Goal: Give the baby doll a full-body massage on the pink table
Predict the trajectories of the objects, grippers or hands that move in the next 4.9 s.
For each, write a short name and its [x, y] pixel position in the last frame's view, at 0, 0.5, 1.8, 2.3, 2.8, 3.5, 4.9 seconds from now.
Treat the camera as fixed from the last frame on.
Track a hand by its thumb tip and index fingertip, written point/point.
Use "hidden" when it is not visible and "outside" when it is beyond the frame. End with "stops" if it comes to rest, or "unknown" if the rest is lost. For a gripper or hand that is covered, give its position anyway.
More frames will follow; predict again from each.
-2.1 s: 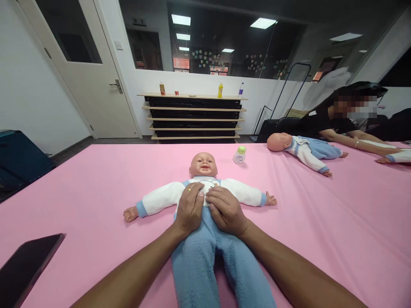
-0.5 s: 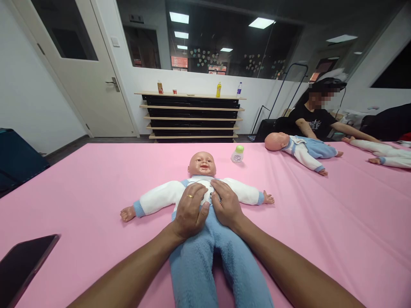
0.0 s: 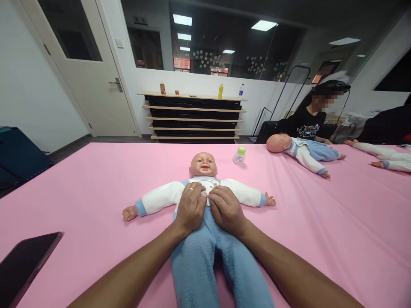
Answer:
left hand: [205, 193]/[209, 194] [209, 205]/[215, 196] [203, 193]/[207, 190] [206, 201]/[212, 200] [204, 198]/[207, 185] [205, 196]/[210, 197] [206, 196]/[211, 195]
right hand: [213, 202]/[206, 197] [216, 193]/[211, 186] [214, 202]/[206, 195] [214, 195]/[209, 188] [211, 206]/[199, 198] [216, 203]/[208, 195] [219, 197]/[213, 186]

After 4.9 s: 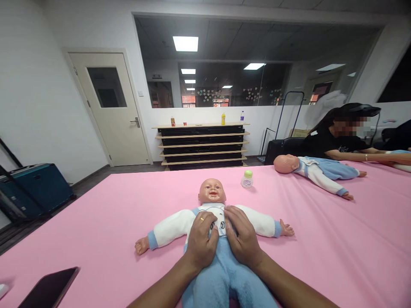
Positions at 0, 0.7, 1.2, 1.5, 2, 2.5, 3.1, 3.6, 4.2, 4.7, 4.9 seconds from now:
left hand: [216, 225]/[220, 224] [217, 228]/[223, 227] [213, 227]/[217, 214] [215, 225]/[221, 225] [216, 229]/[219, 216] [217, 223]/[222, 214] [222, 238]/[228, 226] [214, 222]/[217, 210] [224, 233]/[228, 220] [210, 221]/[212, 208] [216, 232]/[220, 216]
right hand: [229, 226]/[222, 213] [228, 223]/[222, 211] [223, 225]/[216, 215] [227, 228]/[220, 215] [221, 229]/[213, 216] [225, 236]/[216, 223] [222, 226]/[217, 210] [220, 240]/[210, 230] [225, 222]/[221, 207] [219, 231]/[210, 220] [220, 225]/[215, 210]

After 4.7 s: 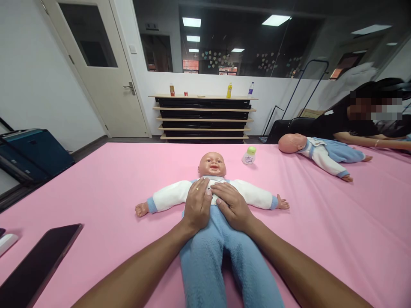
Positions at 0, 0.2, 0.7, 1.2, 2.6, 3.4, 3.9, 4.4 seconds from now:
left hand: [209, 192]/[212, 181] [215, 202]/[221, 189] [217, 194]/[223, 186] [215, 204]/[222, 188] [220, 203]/[228, 196] [216, 204]/[224, 193] [215, 194]/[221, 187] [219, 206]/[227, 197]
right hand: [218, 201]/[209, 191] [219, 197]/[215, 183] [226, 204]/[217, 190] [219, 200]/[212, 184] [228, 193]/[223, 183] [224, 195]/[218, 184] [225, 204]/[217, 198] [222, 197]/[217, 183]

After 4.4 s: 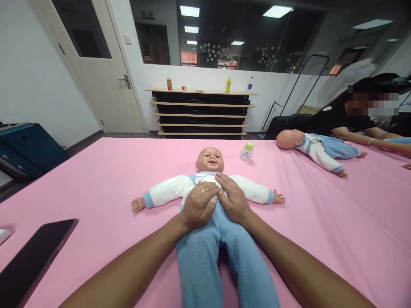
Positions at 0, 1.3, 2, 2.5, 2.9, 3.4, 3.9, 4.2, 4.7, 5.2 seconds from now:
left hand: [215, 200]/[224, 192] [216, 198]/[224, 191] [210, 196]/[217, 181] [209, 188]/[217, 183] [207, 190]/[212, 179] [212, 190]/[219, 185] [213, 197]/[219, 187] [213, 191]/[221, 185] [212, 195]/[218, 184] [209, 187]/[215, 181]
right hand: [219, 192]/[214, 178] [223, 188]/[219, 176] [215, 194]/[210, 179] [224, 192]/[220, 179] [217, 194]/[209, 182] [223, 191]/[219, 179] [220, 188]/[216, 178] [224, 191]/[221, 180] [219, 190]/[214, 179] [217, 201]/[208, 192]

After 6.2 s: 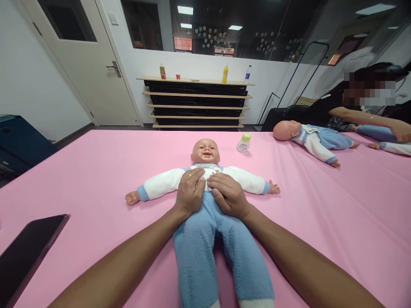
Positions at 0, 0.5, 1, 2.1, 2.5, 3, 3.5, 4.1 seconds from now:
left hand: [203, 179]/[209, 172] [210, 189]/[217, 183] [205, 180]/[211, 173] [185, 180]/[177, 178] [181, 180]/[174, 176] [179, 180]/[173, 178] [178, 180]/[173, 179] unknown
right hand: [214, 191]/[206, 184] [217, 180]/[212, 171] [219, 178]/[215, 169] [237, 179]/[241, 176] [239, 178]/[241, 175] [240, 178]/[242, 176] [242, 179]/[242, 179] [261, 179]/[261, 172]

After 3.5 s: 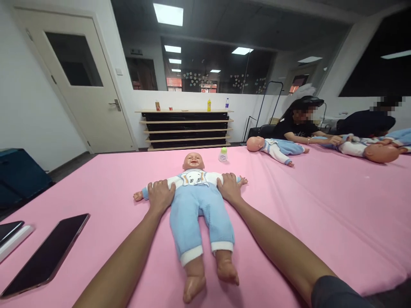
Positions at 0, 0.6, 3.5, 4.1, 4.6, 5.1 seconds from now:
right hand: [221, 178]/[222, 179] [234, 177]/[235, 173] [199, 186]/[196, 177] unknown

